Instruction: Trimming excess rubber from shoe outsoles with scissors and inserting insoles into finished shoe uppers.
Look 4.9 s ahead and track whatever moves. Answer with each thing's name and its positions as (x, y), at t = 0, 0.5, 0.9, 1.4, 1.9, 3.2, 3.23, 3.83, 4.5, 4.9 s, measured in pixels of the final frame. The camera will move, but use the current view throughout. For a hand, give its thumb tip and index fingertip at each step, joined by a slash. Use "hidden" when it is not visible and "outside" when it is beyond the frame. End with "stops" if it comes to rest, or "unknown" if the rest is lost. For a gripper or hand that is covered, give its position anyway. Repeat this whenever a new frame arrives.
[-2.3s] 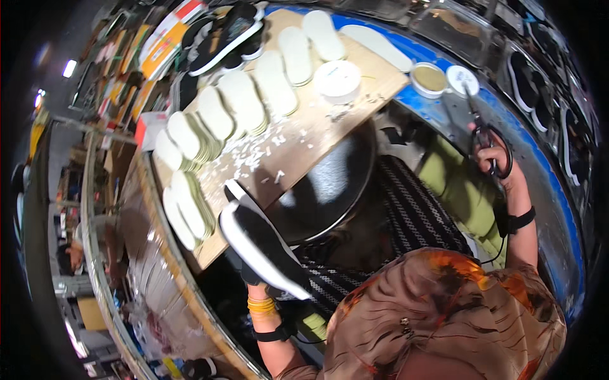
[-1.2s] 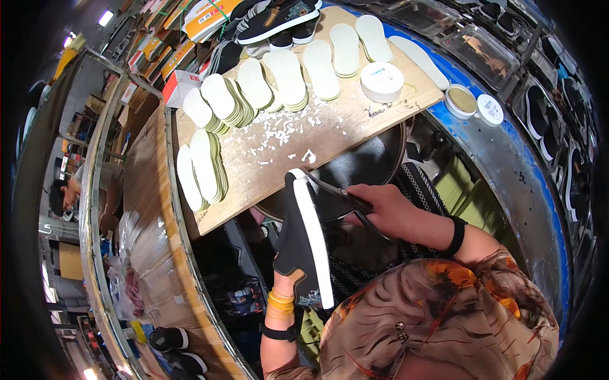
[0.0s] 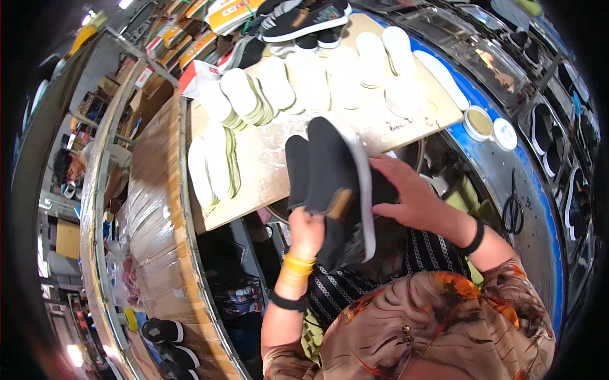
pair of black slip-on shoes with tan side panels: (330, 190) (311, 180) (311, 180) (311, 180) (311, 180) (326, 190) (327, 190) (325, 184) (138, 176) hidden
white insole with green underside: (215, 100) (215, 100) (215, 100) (207, 103) (242, 240) (307, 207) (309, 206) hidden hidden hidden
white insole with green underside: (239, 92) (239, 92) (239, 92) (233, 93) (396, 150) (349, 190) (352, 189) (351, 195) hidden hidden
left hand: (324, 201)/(325, 202) (231, 222)/(237, 215) (204, 123)/(197, 120) (218, 113)/(217, 111) (175, 261)/(185, 251) (313, 249)/(316, 231) (315, 246)/(318, 222) (330, 197)/(318, 187) (124, 180)/(126, 184) (269, 183)/(272, 182)
right hand: (380, 205)/(379, 161) (355, 152)/(346, 137) (249, 117)/(241, 107) (250, 101)/(249, 103) (469, 99)/(457, 90) (366, 223)/(363, 220) (366, 221)/(363, 217) (374, 214)/(367, 204) (390, 211)/(386, 202) (431, 175)/(428, 168)

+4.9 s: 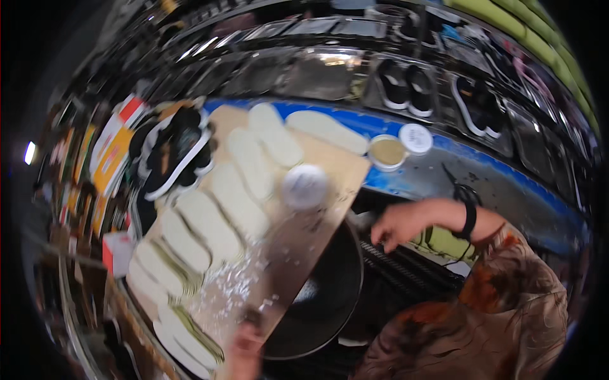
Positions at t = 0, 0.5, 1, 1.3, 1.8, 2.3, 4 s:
black scissors: (461, 190) (461, 190) (461, 190) (461, 190) (461, 190) (469, 179) (376, 314)
pair of plain black slip-on shoes: (405, 87) (410, 85) (398, 146) (302, 325) (308, 320) (288, 325) (283, 378)
left hand: (249, 333)/(250, 328) (349, 321)/(339, 323) (336, 313)/(329, 308) (299, 356)/(278, 348) (311, 335)/(300, 341) (295, 347)/(294, 355) outside/(289, 374)
right hand: (387, 245)/(379, 238) (402, 99)/(405, 90) (418, 201)/(424, 190) (359, 365)/(355, 354) (469, 207)/(468, 200) (483, 191)/(484, 172) (398, 329)/(379, 311)

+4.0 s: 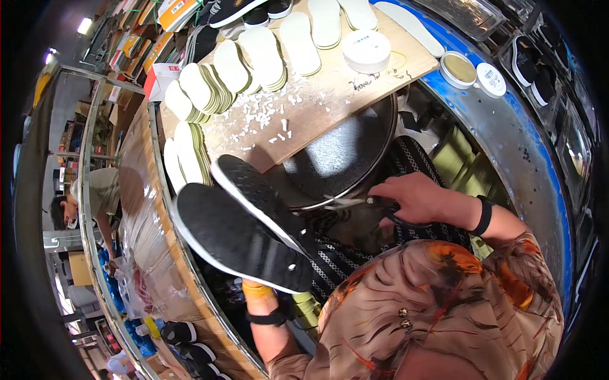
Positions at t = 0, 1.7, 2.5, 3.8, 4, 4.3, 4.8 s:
black scissors: (369, 202) (404, 167) (414, 154) (364, 172) hidden hidden hidden
pair of plain black slip-on shoes: (247, 226) (280, 176) (124, 244) hidden hidden hidden hidden
pair of black slip-on shoes with tan side panels: (533, 69) (533, 69) (533, 69) (533, 69) (533, 69) (517, 25) (496, 22)
left hand: (247, 241)/(256, 228) (326, 227)/(300, 198) (165, 234)/(159, 251) (238, 298)/(235, 295) (324, 209)/(317, 202) (334, 201)/(327, 198) (339, 200)/(329, 196)
right hand: (383, 225)/(374, 195) (399, 189)/(397, 170) (394, 171)/(390, 161) (372, 195)/(364, 169) (474, 88)/(471, 66) (519, 39)/(521, 20) (485, 31)/(486, 13)

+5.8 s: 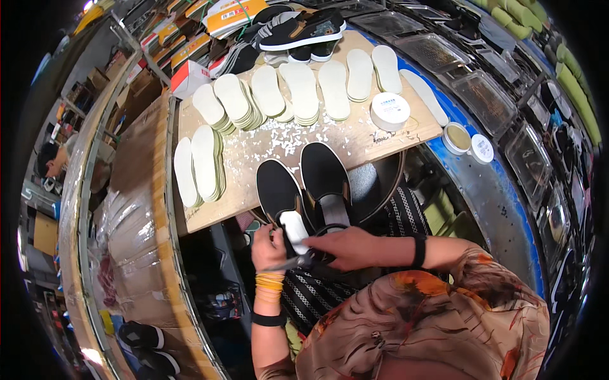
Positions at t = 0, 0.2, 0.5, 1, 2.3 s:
black scissors: (309, 256) (362, 224) (397, 202) (335, 208) (490, 214)
pair of black slip-on shoes with tan side panels: (304, 195) (305, 201) (303, 204) (277, 262) (278, 229)
left hand: (278, 229)/(270, 227) (311, 213)/(296, 224) (292, 223)/(287, 213) (272, 274)/(270, 260) (289, 234)/(283, 223)
right hand: (330, 263)/(307, 239) (358, 240)/(353, 213) (393, 220)/(385, 207) (334, 229)/(335, 199) (491, 215)/(498, 206)

